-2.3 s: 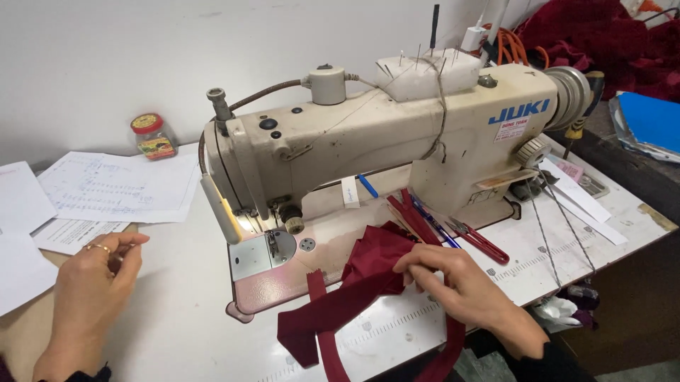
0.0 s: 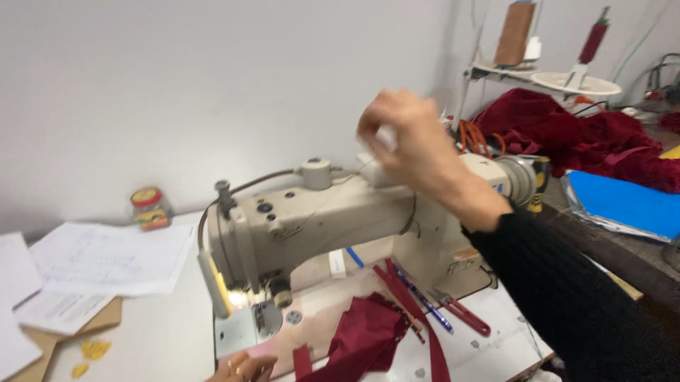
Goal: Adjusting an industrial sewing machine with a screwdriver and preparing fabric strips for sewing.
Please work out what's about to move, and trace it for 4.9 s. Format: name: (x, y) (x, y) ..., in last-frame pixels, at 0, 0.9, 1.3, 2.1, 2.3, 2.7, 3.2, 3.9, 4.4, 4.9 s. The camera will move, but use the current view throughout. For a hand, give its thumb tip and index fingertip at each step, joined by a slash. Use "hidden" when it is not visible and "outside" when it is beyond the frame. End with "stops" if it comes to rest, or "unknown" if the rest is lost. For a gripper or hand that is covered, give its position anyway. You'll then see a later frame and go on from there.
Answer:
left hand: (269, 370)/(275, 358) (245, 347)/(245, 358) (244, 345)/(247, 353) (244, 346)/(249, 357) (242, 346)/(247, 356) (238, 344)/(246, 355) stops
right hand: (365, 132)/(364, 139) (257, 330)/(262, 333) (257, 336)/(261, 340) (255, 338)/(260, 344) (258, 332)/(261, 341) (257, 333)/(255, 341) (257, 335)/(256, 342) (256, 336)/(255, 338) (258, 332)/(252, 339) (256, 330)/(251, 339)

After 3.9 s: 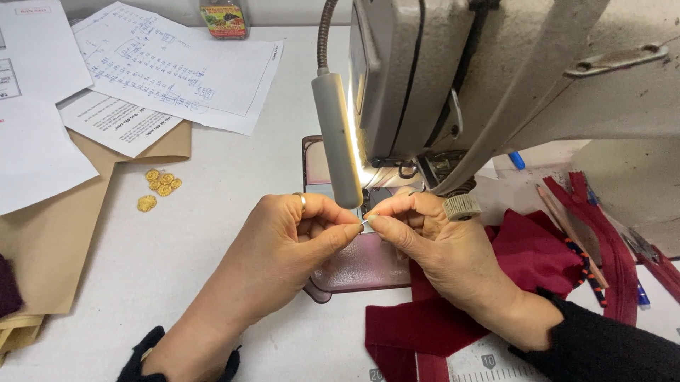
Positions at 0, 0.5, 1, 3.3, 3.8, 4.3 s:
right hand: (376, 221)/(372, 221) (380, 216)/(367, 221) (381, 214)/(368, 222) outside outside outside

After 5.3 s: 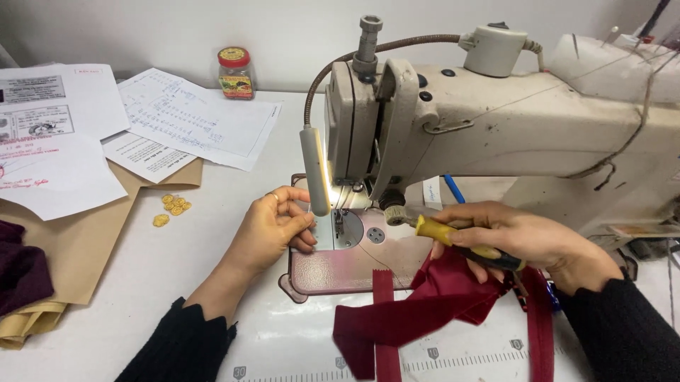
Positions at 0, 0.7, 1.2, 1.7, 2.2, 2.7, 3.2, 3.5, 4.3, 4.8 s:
yellow and black screwdriver: (441, 232) (434, 237) (431, 237) (430, 236) (429, 237) (425, 236) (424, 238) (424, 239) (420, 228) (421, 227)
left hand: (314, 216)/(313, 202) (333, 218)/(313, 237) (338, 219)/(307, 237) (338, 219)/(314, 235) (338, 219)/(311, 237) (338, 218)/(309, 236) (339, 216)/(329, 220) stops
right hand: (449, 238)/(426, 241) (450, 252)/(452, 266) (444, 251)/(440, 268) (443, 250)/(434, 266) (444, 253)/(432, 262) (441, 243)/(421, 262) (433, 248)/(434, 269) (434, 255)/(418, 237) (433, 246)/(435, 226) (433, 246)/(440, 229)

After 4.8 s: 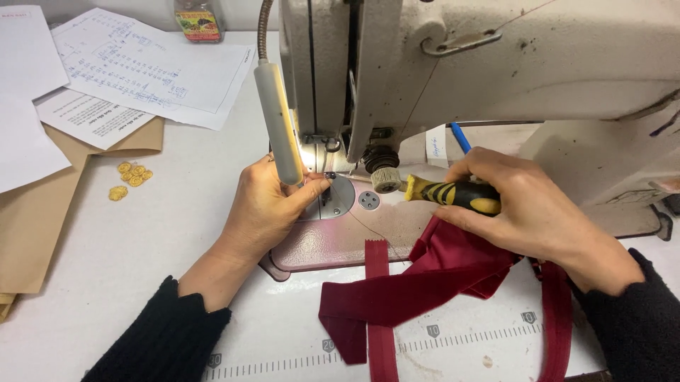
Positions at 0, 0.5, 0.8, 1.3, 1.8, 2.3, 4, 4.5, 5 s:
yellow and black screwdriver: (425, 190) (425, 189) (426, 188) (427, 185) (427, 186) (443, 180) stops
left hand: (324, 183)/(315, 190) (325, 183)/(317, 188) (325, 183)/(318, 186) (326, 184)/(313, 190) (320, 188)/(316, 188) (348, 234)/(350, 233) unknown
right hand: (439, 212)/(447, 191) (435, 210)/(445, 186) (437, 203)/(444, 181) (436, 203)/(450, 188) (439, 206)/(442, 186) (381, 243)/(367, 226) outside outside (337, 222)/(342, 237)

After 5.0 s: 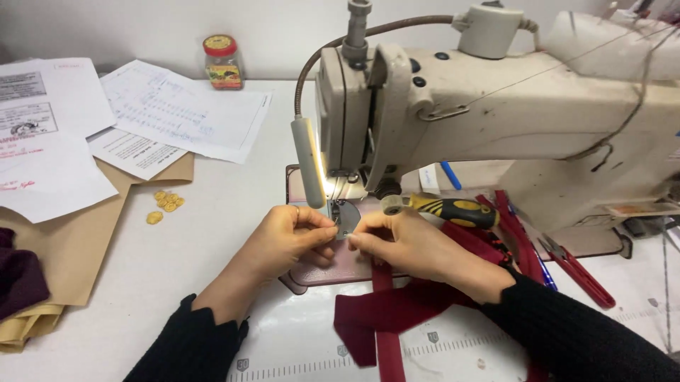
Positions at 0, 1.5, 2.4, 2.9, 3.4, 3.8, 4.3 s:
left hand: (338, 238)/(336, 235) (347, 245)/(350, 248) (345, 247)/(348, 251) (346, 249)/(348, 251) (347, 247)/(348, 250) (349, 242)/(347, 243) (349, 242)/(348, 244)
right hand: (353, 238)/(356, 252) (353, 222)/(355, 226) (355, 224)/(358, 225) (357, 223)/(358, 226) (355, 227)/(357, 228) (350, 230)/(353, 232) (352, 233)/(356, 236)

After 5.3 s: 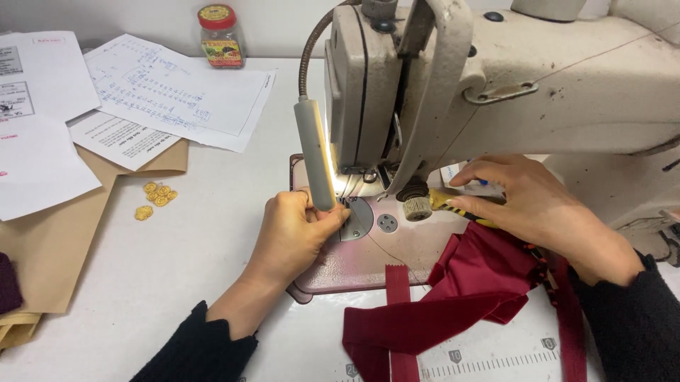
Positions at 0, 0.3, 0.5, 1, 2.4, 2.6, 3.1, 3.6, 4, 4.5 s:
yellow and black screwdriver: (449, 202) (446, 199) (445, 198) (443, 200) (439, 207) (438, 212) (437, 212) (432, 216) stops
left hand: (347, 211)/(318, 228) (346, 207)/(318, 225) (348, 207)/(319, 228) (345, 204)/(312, 227) (336, 208)/(306, 213) stops
right hand: (455, 200)/(454, 187) (452, 201)/(450, 195) (448, 205)/(449, 199) (452, 213)/(447, 194) (453, 217)/(448, 199) (448, 226)/(446, 214) (447, 226)/(450, 222) (446, 231)/(449, 228) (444, 235)/(438, 226) (447, 235)/(444, 225)

